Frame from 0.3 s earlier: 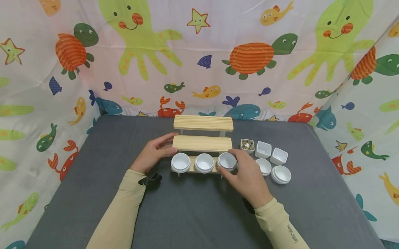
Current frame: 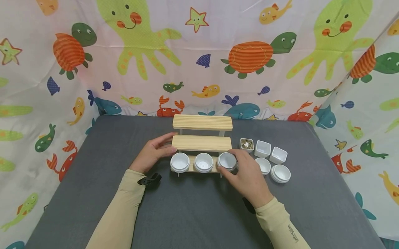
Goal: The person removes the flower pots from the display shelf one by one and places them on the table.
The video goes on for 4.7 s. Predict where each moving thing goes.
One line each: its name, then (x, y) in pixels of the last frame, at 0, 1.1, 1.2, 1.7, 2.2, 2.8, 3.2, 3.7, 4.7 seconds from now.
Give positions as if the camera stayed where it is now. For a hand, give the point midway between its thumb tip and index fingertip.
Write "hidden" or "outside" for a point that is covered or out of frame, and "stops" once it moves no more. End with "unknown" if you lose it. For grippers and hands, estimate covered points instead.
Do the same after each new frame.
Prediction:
round white flower pot: (227, 162) (243, 177) (242, 178) (240, 181) (240, 181) (240, 181) (241, 186) stops
right hand: (225, 160) (241, 174) (241, 175) (238, 178) (238, 178) (239, 177) (228, 169) (207, 164) (203, 164)

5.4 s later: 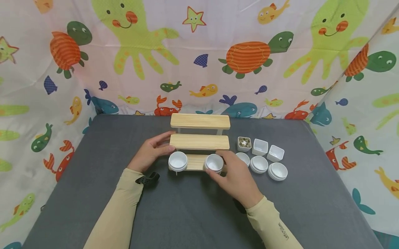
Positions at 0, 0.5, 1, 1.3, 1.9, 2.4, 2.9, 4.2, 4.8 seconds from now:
round white flower pot: (214, 163) (234, 168) (254, 175) (259, 180) (260, 183) stops
right hand: (212, 162) (233, 167) (253, 173) (258, 178) (259, 181) (259, 181) (260, 179) (181, 163) (177, 163)

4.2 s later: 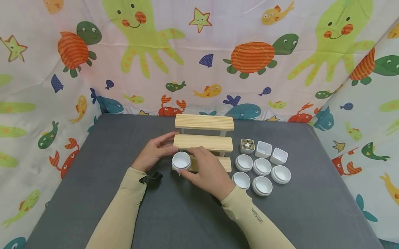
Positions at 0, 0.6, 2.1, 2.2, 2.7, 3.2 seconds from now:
round white flower pot: (181, 161) (181, 161) (252, 171) (259, 173) (283, 184) (285, 192)
right hand: (184, 161) (181, 161) (252, 171) (259, 172) (282, 183) (283, 191)

